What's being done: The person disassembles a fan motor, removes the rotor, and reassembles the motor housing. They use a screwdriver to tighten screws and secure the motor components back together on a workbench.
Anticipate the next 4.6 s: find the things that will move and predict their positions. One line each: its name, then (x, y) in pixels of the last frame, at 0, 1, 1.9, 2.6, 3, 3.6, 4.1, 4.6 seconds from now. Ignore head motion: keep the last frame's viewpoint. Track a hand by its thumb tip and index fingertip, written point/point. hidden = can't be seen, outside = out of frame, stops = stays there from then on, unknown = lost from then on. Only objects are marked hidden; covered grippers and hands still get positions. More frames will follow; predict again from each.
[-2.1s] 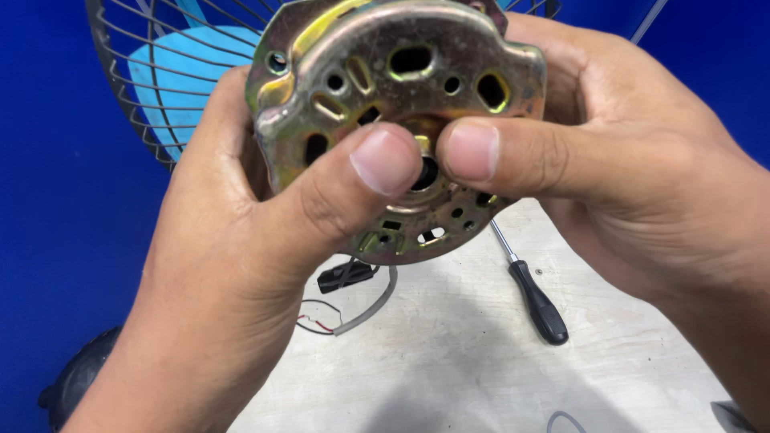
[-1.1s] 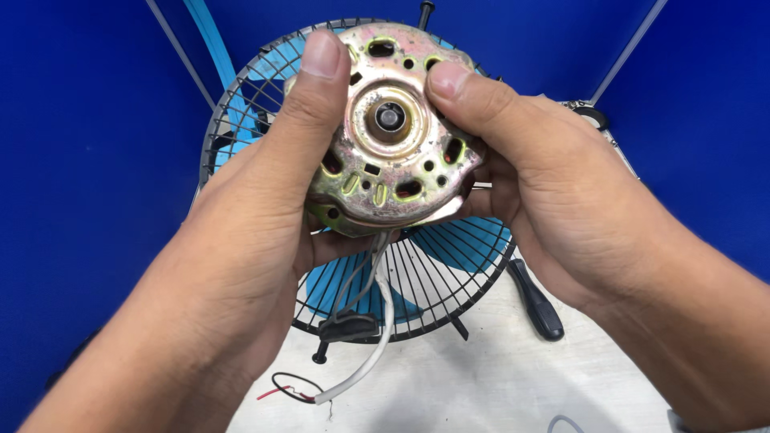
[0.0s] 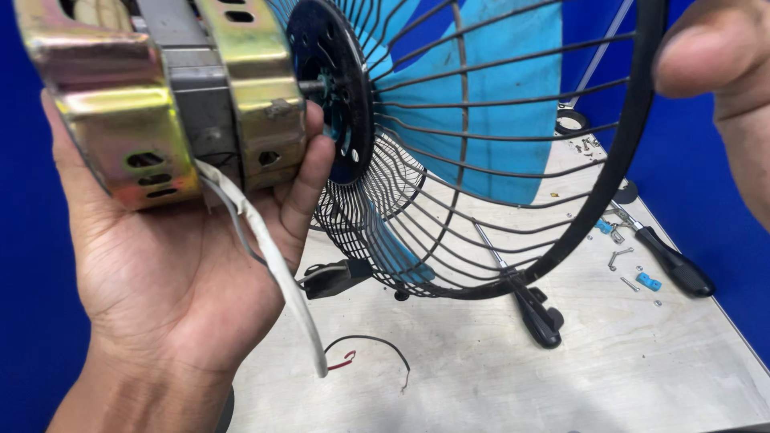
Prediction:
fan motor assembly with blue blades and wire guard: (199, 102) (247, 133) (245, 152) (290, 143) (295, 136) (324, 144) (319, 125) (330, 124)
long silver bolt: (623, 251) (623, 251) (623, 251) (623, 251) (623, 251) (567, 177) (364, 63) (374, 96)
left hand: (35, 125)/(233, 69) (83, 126)/(263, 72) (204, 150)/(209, 99) (280, 118)/(276, 104) (285, 102)/(284, 98) (348, 146)/(279, 99) (402, 193)/(282, 89) (402, 198)/(281, 58)
right hand: outside/(640, 10) (516, 253)/(495, 251) (635, 239)/(628, 233) (610, 270)/(609, 264) (600, 282)/(598, 278) (577, 176)/(572, 176) (377, 111)/(373, 81) (395, 141)/(391, 120)

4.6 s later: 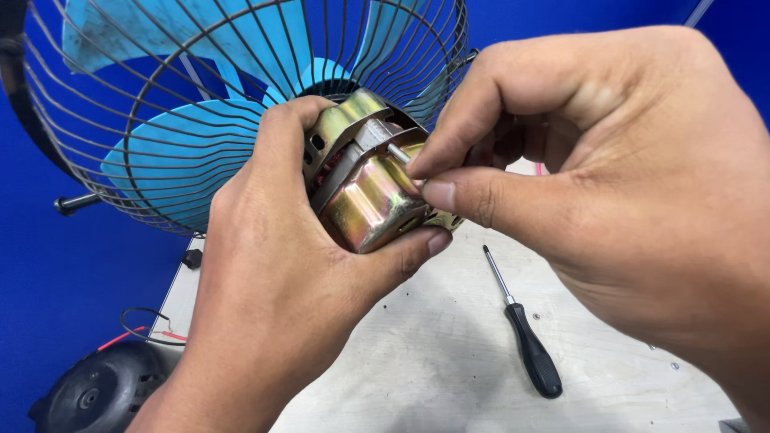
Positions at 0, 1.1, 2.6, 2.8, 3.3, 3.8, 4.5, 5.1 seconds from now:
fan motor assembly with blue blades and wire guard: (371, 168) (384, 177) (384, 204) (396, 251) (408, 271) (410, 281) (465, 262) (516, 275)
long silver bolt: (403, 158) (416, 176) (414, 196) (423, 221) (443, 276) hidden hidden hidden
left hand: (441, 235)/(326, 112) (435, 251)/(339, 96) (453, 299)/(362, 136) (435, 352)/(380, 185) (460, 381)/(397, 203) (465, 376)/(386, 209) (514, 321)/(429, 201) (552, 322)/(475, 229)
right hand: (430, 187)/(424, 170) (426, 191)/(422, 126) (435, 207)/(415, 162) (446, 270)/(439, 214) (457, 296)/(445, 218) (457, 296)/(446, 236) (501, 281)/(513, 203) (572, 317)/(546, 289)

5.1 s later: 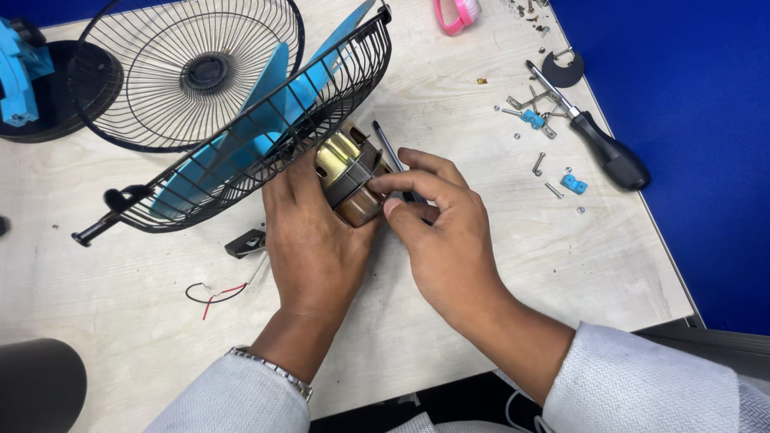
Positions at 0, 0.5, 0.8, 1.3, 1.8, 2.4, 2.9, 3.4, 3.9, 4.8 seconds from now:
fan motor assembly with blue blades and wire guard: (351, 178) (355, 177) (350, 175) (315, 165) (293, 155) (305, 161) (302, 165) (304, 189) (313, 193) (312, 186)
small silver nut: (517, 136) (517, 136) (517, 136) (517, 136) hidden hidden (488, 119) (315, 147) (320, 153) hidden
left hand: (385, 206)/(313, 143) (379, 210)/(320, 149) (378, 212)/(313, 151) (361, 190)/(271, 131) (360, 189)/(244, 124) (367, 201)/(250, 126) (359, 218)/(262, 131) (352, 256)/(267, 140) (353, 265)/(285, 143) (362, 254)/(288, 128)
right hand: (389, 205)/(373, 186) (388, 215)/(373, 189) (384, 214)/(371, 192) (343, 195)/(345, 169) (473, 157)/(469, 138) (528, 169)/(530, 162) (495, 122)/(487, 121) (315, 141)/(309, 133) (320, 152)/(321, 151) (354, 188)/(332, 141)

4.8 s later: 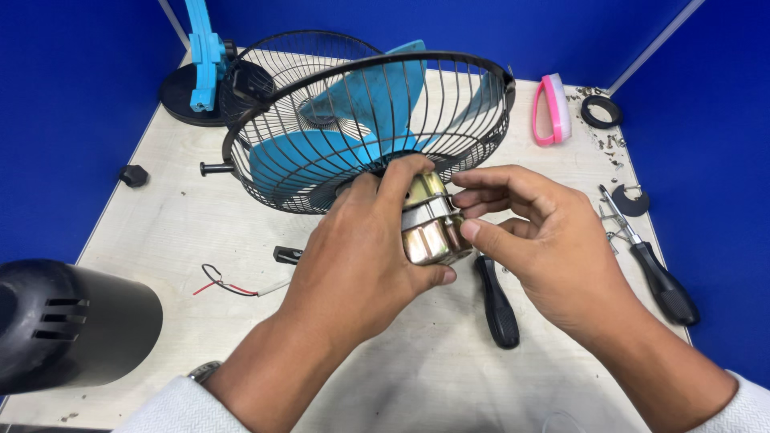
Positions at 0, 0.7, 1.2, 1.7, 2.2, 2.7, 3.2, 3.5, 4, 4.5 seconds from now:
fan motor assembly with blue blades and wire guard: (428, 216) (429, 200) (441, 184) (449, 182) (449, 184) (450, 181) (448, 182) (449, 183) (456, 175) (432, 172)
left hand: (454, 285)/(423, 167) (458, 258)/(435, 161) (479, 229)/(443, 140) (474, 218)/(450, 138) (477, 223)/(455, 138) (467, 220)/(455, 137) (472, 220)/(449, 142) (467, 227)/(450, 143) (474, 211)/(457, 140) (461, 205)/(430, 124)
right hand: (465, 227)/(454, 185) (453, 202)/(451, 180) (468, 185)/(476, 182) (476, 185)/(492, 183) (478, 189)/(491, 186) (484, 180)/(498, 180) (489, 176)/(496, 174) (483, 182)/(494, 182) (493, 186)/(495, 180) (584, 307)/(587, 293)

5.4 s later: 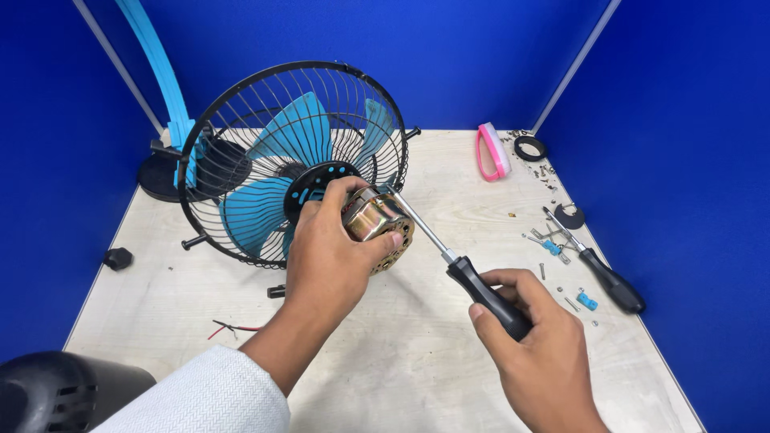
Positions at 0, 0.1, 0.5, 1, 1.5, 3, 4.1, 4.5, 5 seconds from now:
fan motor assembly with blue blades and wire guard: (371, 216) (371, 217) (372, 220) (373, 221) (373, 224) (376, 229) (367, 231) (360, 235) (360, 234)
black-handled Phillips screwdriver: (467, 277) (469, 282) (477, 292) (474, 307) (489, 294) (467, 328) (430, 338) stops
left hand: (400, 240)/(363, 185) (402, 241)/(363, 187) (404, 246)/(364, 190) (402, 246)/(366, 191) (402, 254)/(370, 192) (402, 264)/(377, 200) (390, 265)/(370, 207) (386, 273)/(365, 205) (384, 271)/(364, 206)
right hand: (477, 311)/(489, 288) (478, 314)/(487, 286) (496, 330)/(503, 300) (511, 315)/(494, 315) (509, 317)/(512, 300) (467, 323)/(463, 339) (445, 301)/(406, 325) (439, 317)/(409, 352) (447, 315)/(429, 352)

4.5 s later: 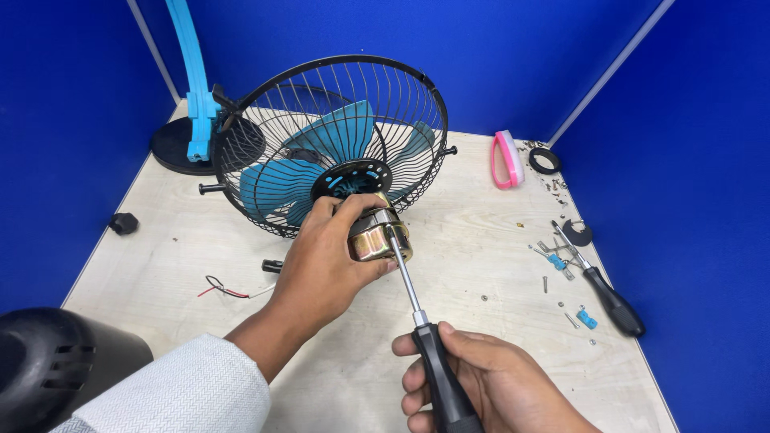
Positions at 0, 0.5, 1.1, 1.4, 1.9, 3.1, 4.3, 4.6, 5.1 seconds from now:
black-handled Phillips screwdriver: (430, 344) (430, 342) (432, 340) (433, 335) (434, 335) (444, 328) (453, 322) (467, 307) (474, 295)
right hand: (443, 320)/(408, 351) (450, 319)/(427, 353) (447, 321)/(416, 352) (453, 317)/(420, 351) (453, 308)/(424, 349) (455, 300)/(419, 342) (462, 289)/(434, 338) (468, 303)/(462, 339) (464, 306)/(475, 320)

